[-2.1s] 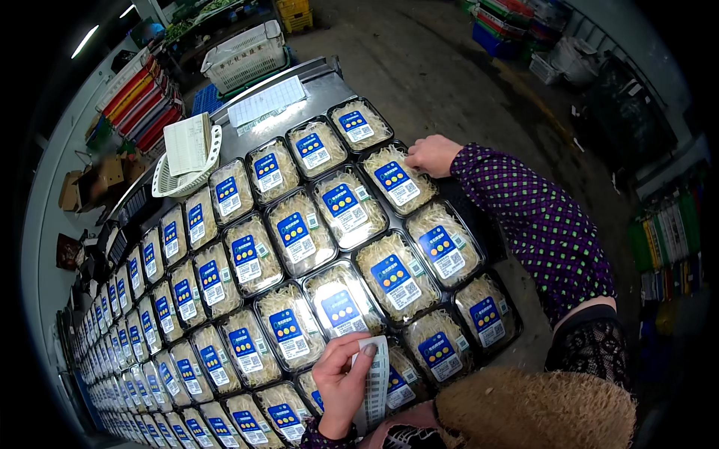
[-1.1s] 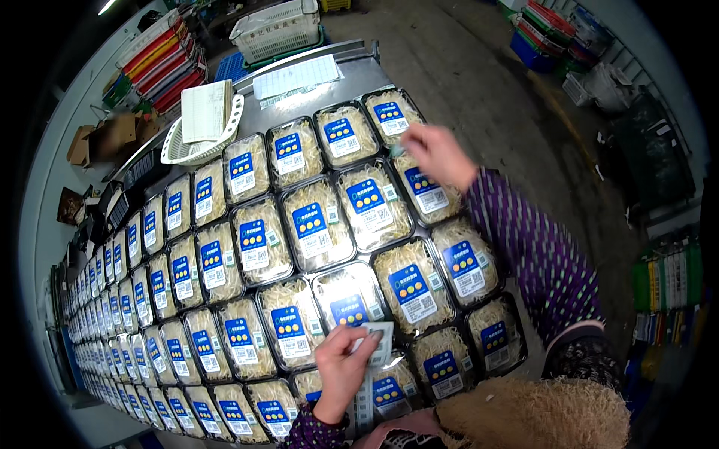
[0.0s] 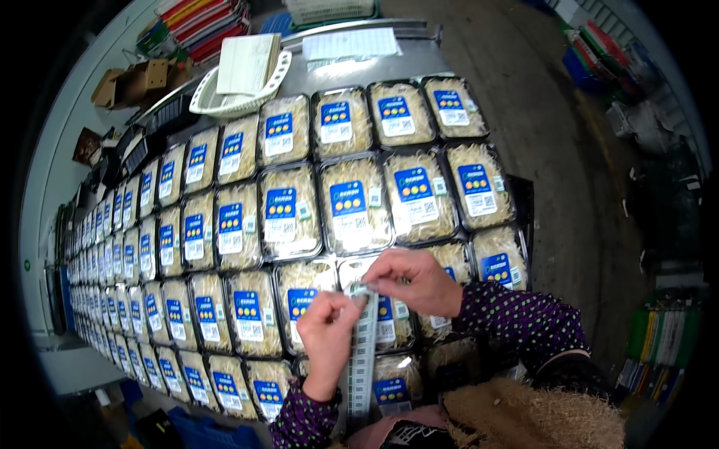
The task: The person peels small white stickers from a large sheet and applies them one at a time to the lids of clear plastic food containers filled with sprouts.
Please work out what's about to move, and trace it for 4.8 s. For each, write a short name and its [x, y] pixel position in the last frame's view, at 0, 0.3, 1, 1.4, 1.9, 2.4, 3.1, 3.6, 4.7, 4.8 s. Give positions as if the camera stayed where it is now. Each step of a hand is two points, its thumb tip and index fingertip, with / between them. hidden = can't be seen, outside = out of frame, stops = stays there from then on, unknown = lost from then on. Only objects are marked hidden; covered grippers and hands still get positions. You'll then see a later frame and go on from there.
long strip of QR-code stickers: [363, 348] [365, 355] [346, 350] [336, 358] [317, 356] [297, 369] [270, 374] [221, 374] [194, 362] [194, 357]
left hand: [359, 300]/[353, 309] [367, 313]/[363, 306] [343, 297]/[339, 306] [335, 318]/[330, 308] [314, 301]/[308, 310] [293, 328]/[286, 321] [262, 328]/[259, 332] [210, 336]/[209, 333] [180, 321]/[182, 327] [180, 319]/[182, 327]
right hand: [377, 280]/[370, 273] [431, 110]/[425, 104] [356, 284]/[349, 272] [365, 118]/[357, 114] [319, 295]/[314, 288] [310, 124]/[302, 122] [242, 194]/[242, 192] [257, 139]/[244, 128] [190, 223]/[192, 213] [186, 311]/[181, 300]

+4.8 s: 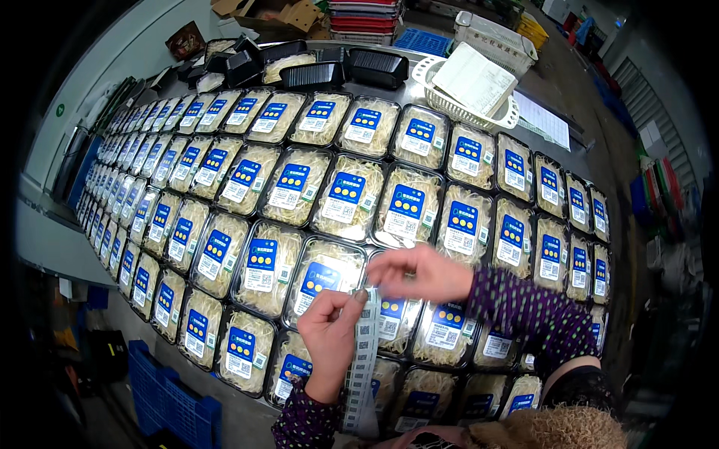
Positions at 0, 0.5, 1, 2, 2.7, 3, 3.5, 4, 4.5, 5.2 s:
long strip of QR-code stickers: [363, 354] [344, 357] [316, 361] [244, 315] [222, 303] [213, 297] [204, 291] [196, 289] [218, 282] [207, 298]
left hand: [360, 298]/[354, 309] [343, 315]/[339, 310] [306, 308]/[303, 310] [247, 271]/[242, 269] [224, 266]/[220, 264] [211, 257]/[209, 268] [205, 258]/[203, 253] [192, 256]/[191, 267] [219, 258]/[216, 264] [214, 280]/[217, 280]
right hand: [383, 291]/[369, 273] [394, 132]/[387, 125] [321, 308]/[309, 294] [265, 238]/[263, 229] [309, 115]/[305, 105] [216, 261]/[215, 253] [268, 105]/[266, 102] [203, 239]/[206, 236] [235, 102]/[234, 98] [190, 260]/[202, 271]

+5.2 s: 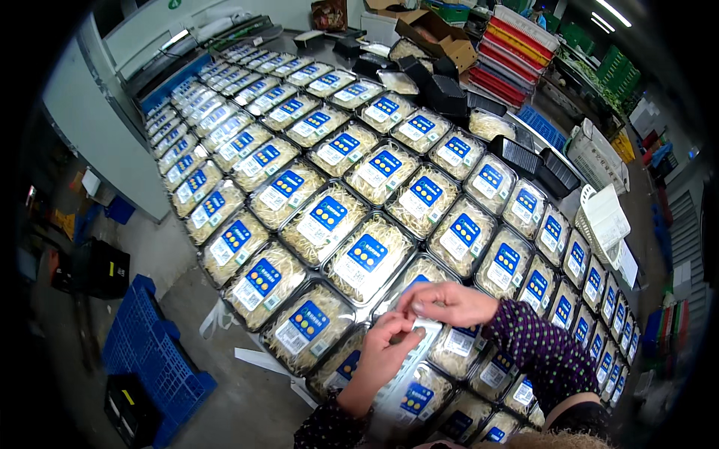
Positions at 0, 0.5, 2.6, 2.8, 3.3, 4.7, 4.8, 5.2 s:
long strip of QR-code stickers: [411, 354] outside hidden hidden hidden [49, 266] [49, 254] [55, 173]
left hand: [420, 335]/[418, 334] outside outside outside outside unknown
right hand: [416, 311]/[414, 323] outside unknown

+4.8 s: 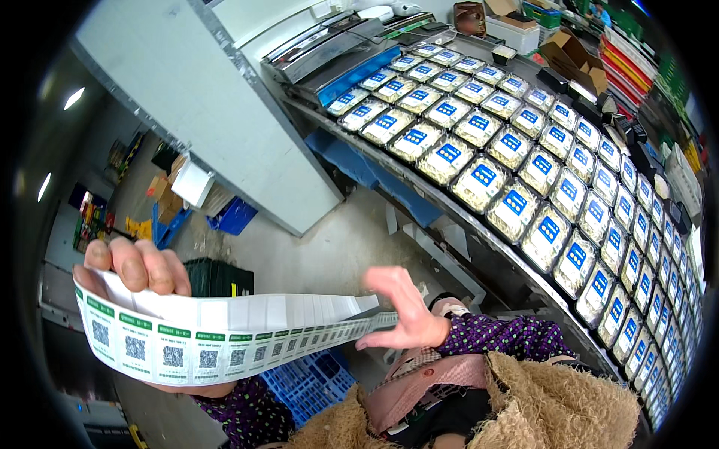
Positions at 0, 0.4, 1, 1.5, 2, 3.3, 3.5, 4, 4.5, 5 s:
long strip of QR-code stickers: [230, 348] [206, 117] [309, 37] outside [346, 28] [343, 27] [339, 26] [337, 27] [337, 27] hidden
left hand: [75, 267]/[102, 251] [132, 64]/[144, 56] [309, 30]/[316, 28] outside [344, 30]/[343, 15] [327, 43]/[322, 31] [328, 44]/[323, 26] [394, 214]/[409, 201] [444, 318]/[461, 315] [518, 376]/[533, 374]
right hand: [358, 336]/[363, 284] [332, 241]/[312, 218] [295, 16]/[305, 4] [400, 100]/[408, 99] [371, 166]/[379, 167] [364, 232]/[370, 234] [360, 228]/[368, 231] [116, 215]/[122, 216] [175, 445]/outside unknown

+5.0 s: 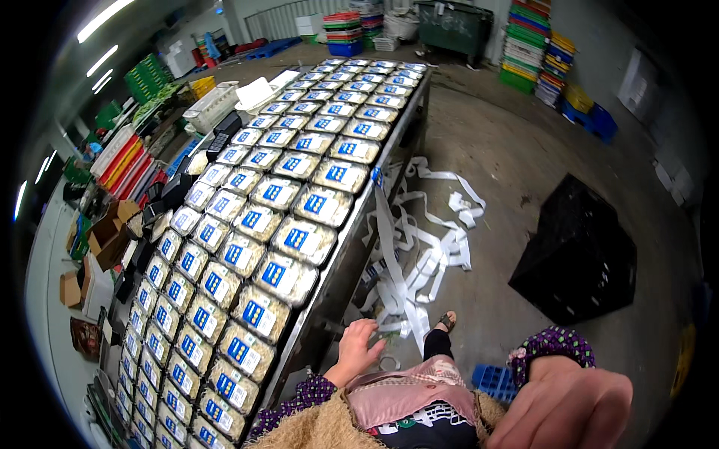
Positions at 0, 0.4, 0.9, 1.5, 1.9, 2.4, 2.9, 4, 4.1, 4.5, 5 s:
short sheet of green-and-white stickers: hidden hidden hidden hidden [301, 63] [301, 63] [301, 63] [301, 63] [301, 63] [303, 65] [311, 36]
left hand: [386, 340]/[380, 325] [395, 237]/[383, 221] [379, 166]/[354, 158] [356, 113]/[337, 104] [346, 102]/[329, 102] [350, 103]/[332, 104] unknown

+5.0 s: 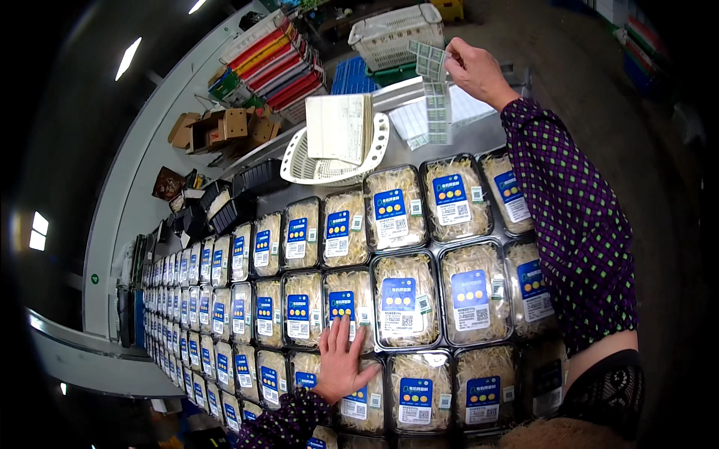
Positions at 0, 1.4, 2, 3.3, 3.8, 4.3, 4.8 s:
large white sticker backing sheet: [449, 110] [449, 110] [449, 110] [449, 110] [449, 110] [449, 110] [394, 401]
short sheet of green-and-white stickers: [434, 84] [378, 393] [338, 406] outside outside outside outside
left hand: [379, 365]/[362, 328] [365, 376]/[367, 375] [351, 368]/[355, 364] outside outside outside outside
right hand: [449, 60]/[453, 57] [405, 146]/[409, 140] [334, 262]/[325, 246] outside outside outside [410, 399]/[412, 397]

